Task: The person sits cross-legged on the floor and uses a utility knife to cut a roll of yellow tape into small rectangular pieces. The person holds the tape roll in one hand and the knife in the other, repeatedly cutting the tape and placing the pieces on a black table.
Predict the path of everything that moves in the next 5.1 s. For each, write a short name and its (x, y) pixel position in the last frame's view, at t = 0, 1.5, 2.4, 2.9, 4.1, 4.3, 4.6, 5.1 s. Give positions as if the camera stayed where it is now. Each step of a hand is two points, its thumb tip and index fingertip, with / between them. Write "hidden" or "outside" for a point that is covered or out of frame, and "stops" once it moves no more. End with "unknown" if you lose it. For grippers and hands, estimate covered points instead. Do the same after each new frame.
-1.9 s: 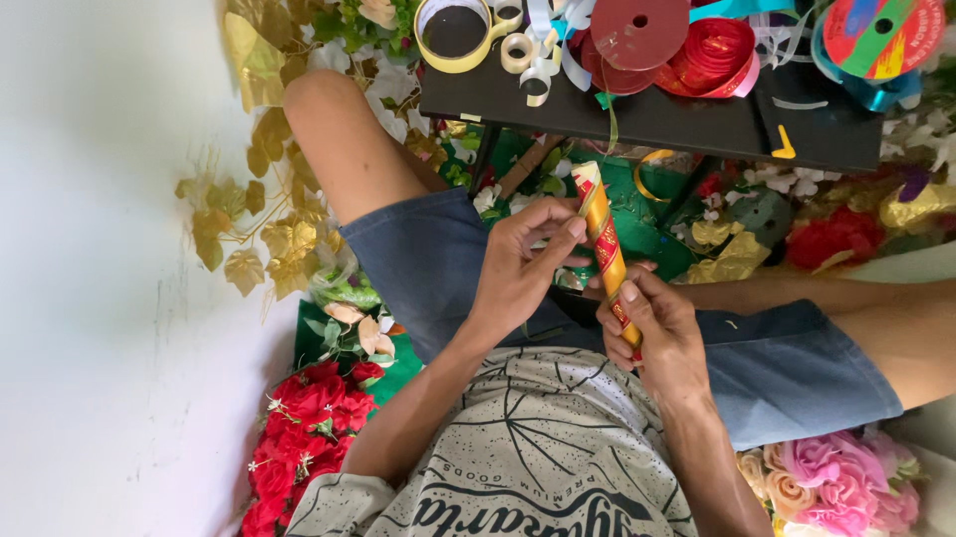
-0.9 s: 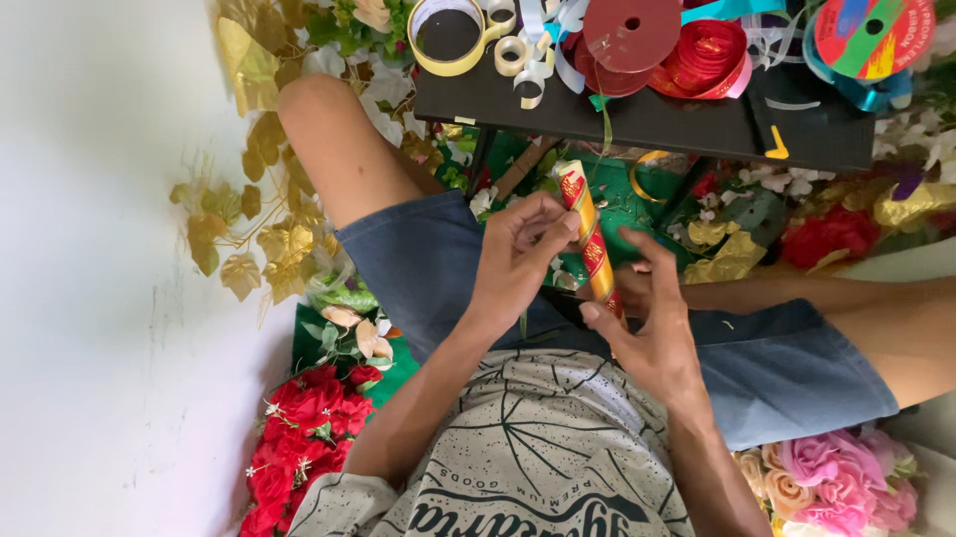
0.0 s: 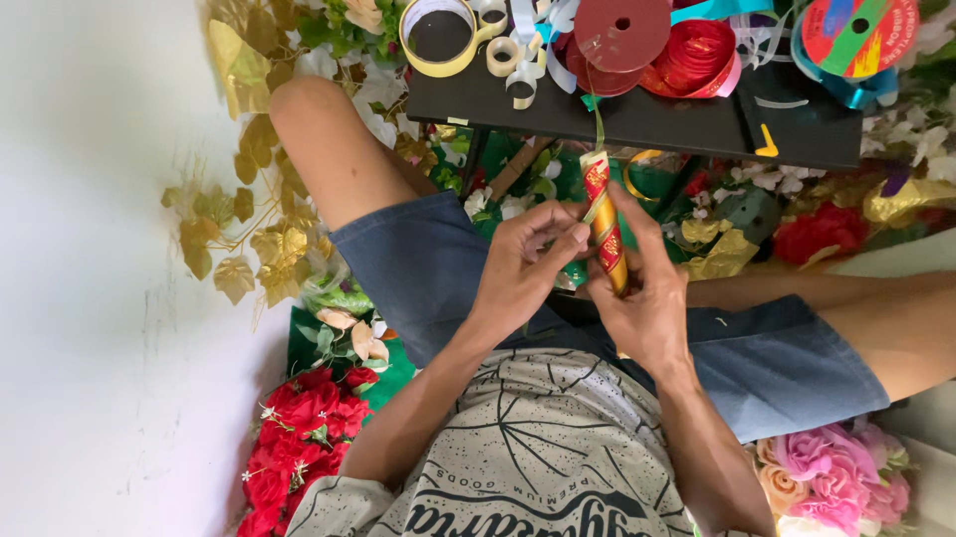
left hand: (590, 224)/(592, 240) (589, 229)/(584, 245) (594, 235)/(593, 246) (600, 234)/(597, 247) (599, 235)/(597, 248) (591, 230)/(588, 241) (591, 228)/(590, 238) (605, 236)/(604, 247)
right hand: (602, 267)/(615, 193) (588, 284)/(613, 184) (610, 259)/(630, 184) (606, 257)/(626, 182) (608, 263)/(609, 183) (593, 273)/(634, 190) (591, 267)/(606, 207) (607, 253)/(630, 189)

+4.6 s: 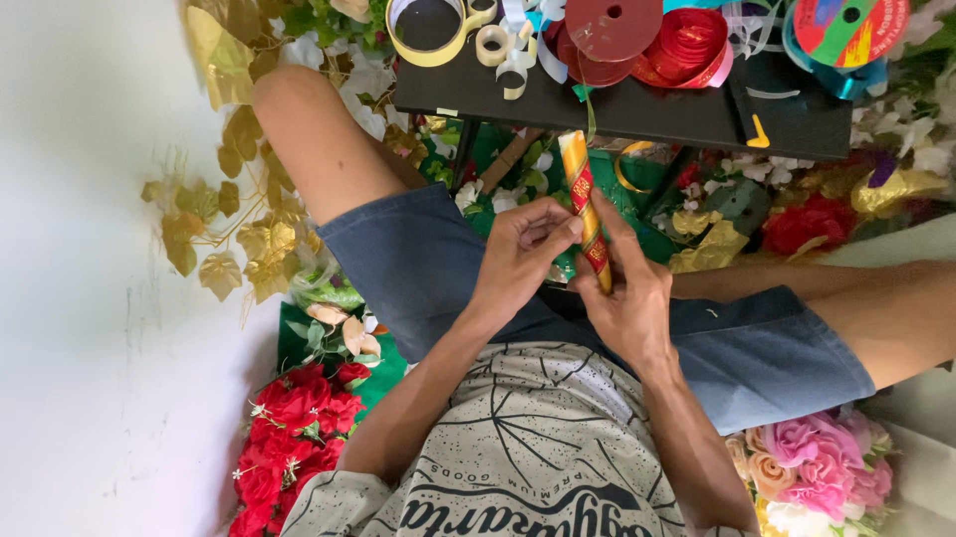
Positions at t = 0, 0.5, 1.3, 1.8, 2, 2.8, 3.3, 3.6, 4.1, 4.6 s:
yellow and red ribbon-wrapped stick: (590, 231) (612, 227) (611, 228) (593, 232) (590, 222) (611, 210) (606, 211) (606, 211) (600, 209) (587, 195)
thin gold ribbon: (583, 216) (600, 215) (599, 220) (586, 226) (584, 219) (603, 217) (601, 218) (601, 218) (594, 228) (573, 235)
left hand: (585, 221)/(584, 231) (600, 228)/(599, 240) (599, 228)/(599, 238) (591, 231)/(588, 243) (587, 227)/(587, 235) (605, 228)/(606, 237) (606, 226)/(608, 239) (607, 225)/(608, 236) (597, 238)/(601, 245) (564, 224)/(554, 209)
right hand: (586, 260)/(600, 200) (601, 246)/(625, 181) (601, 243)/(619, 178) (591, 264)/(625, 184) (585, 257)/(600, 204) (604, 239)/(624, 184) (603, 240)/(620, 183) (604, 241)/(620, 183) (600, 232)/(594, 190) (593, 218)/(604, 166)

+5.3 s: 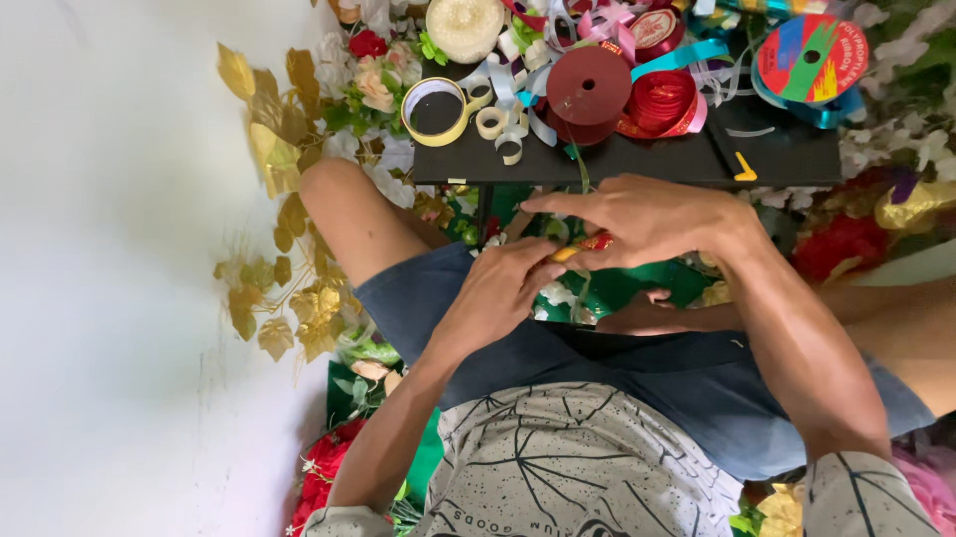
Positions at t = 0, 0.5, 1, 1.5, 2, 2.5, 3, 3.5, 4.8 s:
yellow and red ribbon-wrapped stick: (575, 251) (543, 194) (537, 201) (540, 206) (541, 207) (545, 215) (549, 220) (549, 221) (542, 228)
thin gold ribbon: (583, 289) (558, 208) (564, 214) (570, 209) (566, 207) (569, 207) (570, 206) (569, 207) (564, 212)
left hand: (564, 266)/(567, 256) (526, 225)/(551, 219) (523, 232)/(545, 228) (527, 233)/(551, 232) (523, 234)/(555, 236) (537, 239)/(562, 225) (538, 241)/(568, 223) (536, 241)/(564, 219) (545, 221)/(563, 206)
right hand: (572, 261)/(526, 207) (584, 183)/(547, 181) (582, 207)/(583, 214) (592, 197)/(597, 205) (593, 196)/(595, 202) (590, 197)/(591, 202) (589, 196)/(590, 200) (587, 196)/(588, 199) (561, 209)/(555, 211)

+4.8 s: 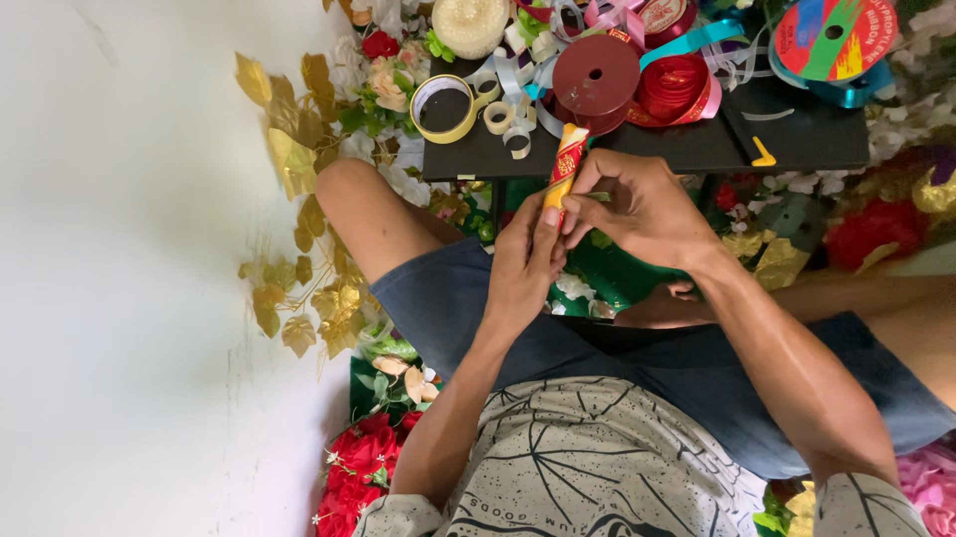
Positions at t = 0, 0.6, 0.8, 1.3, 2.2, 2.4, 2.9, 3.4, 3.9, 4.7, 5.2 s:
yellow and red ribbon-wrapped stick: (550, 219) (548, 231) (550, 235) (554, 243) (561, 247) (566, 253) (562, 238) (544, 248) (550, 255) (556, 266) (557, 270)
thin gold ribbon: (569, 203) (579, 194) (579, 196) (579, 197) (587, 197) (593, 199) (588, 193) (577, 192) (588, 186) stops
left hand: (552, 212)/(572, 197) (543, 213)/(577, 202) (541, 216)/(579, 206) (543, 221)/(591, 216) (549, 223)/(580, 241) (553, 226)/(583, 252) (567, 214)/(579, 214) (546, 206)/(571, 228) (552, 210)/(577, 230) (551, 216)/(579, 238) (551, 217)/(575, 245)
right hand: (567, 199)/(560, 202) (600, 183)/(597, 185) (596, 185)/(594, 186) (594, 185)/(592, 188) (592, 190)/(596, 193) (593, 193)/(601, 193) (575, 198)/(575, 203) (600, 182)/(595, 182) (603, 173)/(606, 175) (605, 177)/(607, 182) (603, 180)/(605, 184)

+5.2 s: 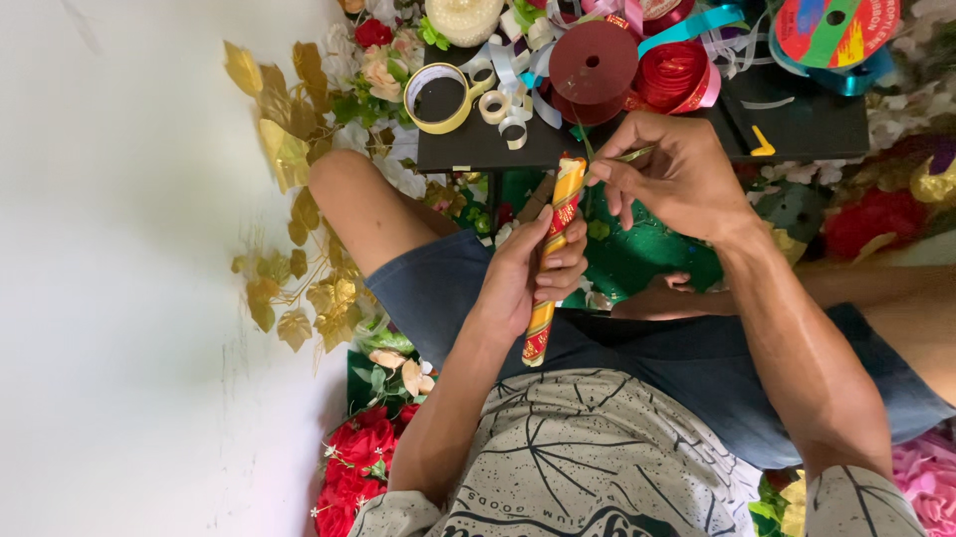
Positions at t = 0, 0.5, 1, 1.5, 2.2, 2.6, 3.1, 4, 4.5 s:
yellow and red ribbon-wrapped stick: (553, 261) (553, 276) (549, 263) (550, 273) (545, 276) (536, 270) (541, 275) (500, 299) (440, 310)
thin gold ribbon: (587, 180) (591, 177) (591, 182) (578, 187) (576, 191) (562, 173) (563, 198) hidden hidden
left hand: (547, 207)/(571, 235) (552, 218)/(560, 251) (568, 200)/(581, 211) (562, 202)/(580, 219) (560, 208)/(579, 236) (538, 195)/(562, 225) (559, 203)/(577, 232) (495, 229)/(519, 254) (413, 237)/(448, 260)
right hand: (599, 168)/(601, 173) (592, 173)/(597, 182) (579, 182)/(579, 188) (585, 179)/(586, 181) (578, 191)/(580, 191) (576, 192)/(577, 197) (575, 196)/(558, 197) (598, 207)/(592, 214) (461, 171)/(458, 162)

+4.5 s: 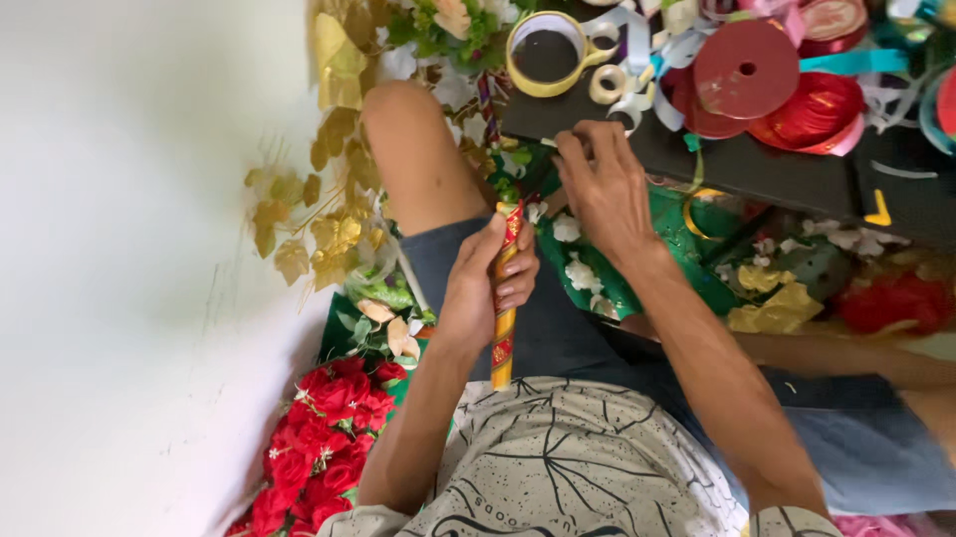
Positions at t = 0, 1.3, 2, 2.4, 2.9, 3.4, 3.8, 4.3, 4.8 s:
yellow and red ribbon-wrapped stick: (505, 295) (543, 318) (541, 318) (544, 314) (554, 319) (555, 324) (555, 328) (569, 332) (575, 340)
small piece of yellow tape: (550, 142) (574, 238) (577, 238) (586, 233) (598, 243) (603, 246) (605, 252) (623, 253) (636, 260)
left hand: (502, 209)/(528, 244) (573, 238)/(588, 272) (574, 232)/(588, 271) (580, 233)/(581, 277) (589, 243)/(601, 282) (586, 243)/(594, 284) (586, 243)/(597, 286) (599, 244)/(611, 287) (610, 249)/(629, 291)
right hand: (560, 150)/(563, 139) (615, 251)/(581, 240) (620, 243)/(592, 244) (686, 226)/(678, 220) (615, 248)/(612, 259) (619, 250)/(617, 259) (612, 251)/(632, 262) (635, 260)/(645, 246) (639, 262)/(638, 266)

